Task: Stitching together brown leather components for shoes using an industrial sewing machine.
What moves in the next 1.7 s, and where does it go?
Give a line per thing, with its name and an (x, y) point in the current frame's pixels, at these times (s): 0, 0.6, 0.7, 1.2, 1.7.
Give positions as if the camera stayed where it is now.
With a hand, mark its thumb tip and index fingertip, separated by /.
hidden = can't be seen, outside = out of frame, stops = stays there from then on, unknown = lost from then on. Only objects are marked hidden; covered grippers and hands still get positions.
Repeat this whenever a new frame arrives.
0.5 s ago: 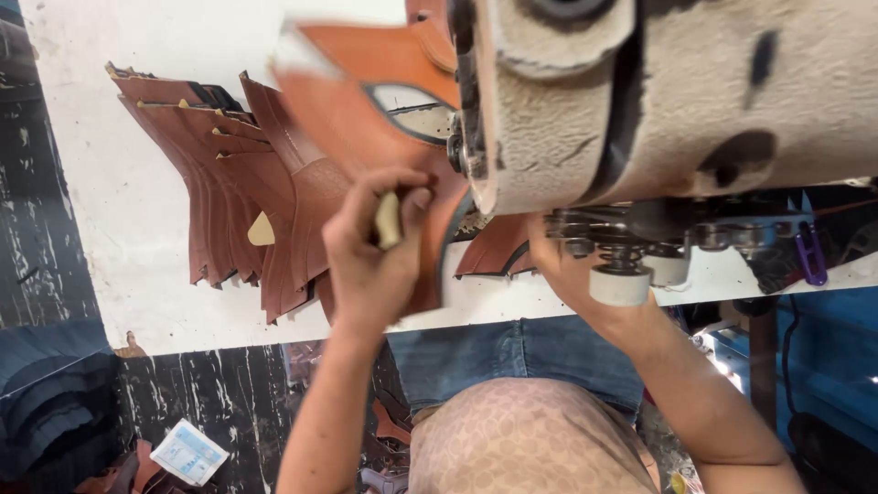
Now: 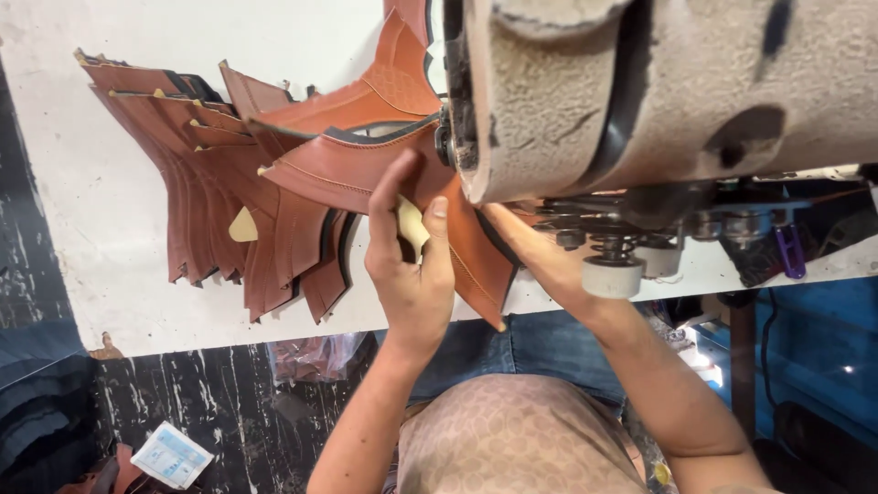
brown leather shoe upper: (418, 185) (411, 104) (410, 90) (419, 87) (432, 67)
pale yellow triangular patch: (412, 225) (404, 95) (404, 95) hidden hidden
brown leather shoe upper: (492, 245) (492, 245) (492, 245) (505, 243) (468, 242)
left hand: (441, 205)/(407, 170) (441, 249)/(397, 192) (434, 235)/(394, 172) (422, 208)/(392, 162) (450, 241)/(430, 194)
right hand: (508, 223)/(487, 194) (547, 221)/(559, 210) (532, 231)/(527, 203) (542, 250)/(551, 213) (545, 202)/(509, 179)

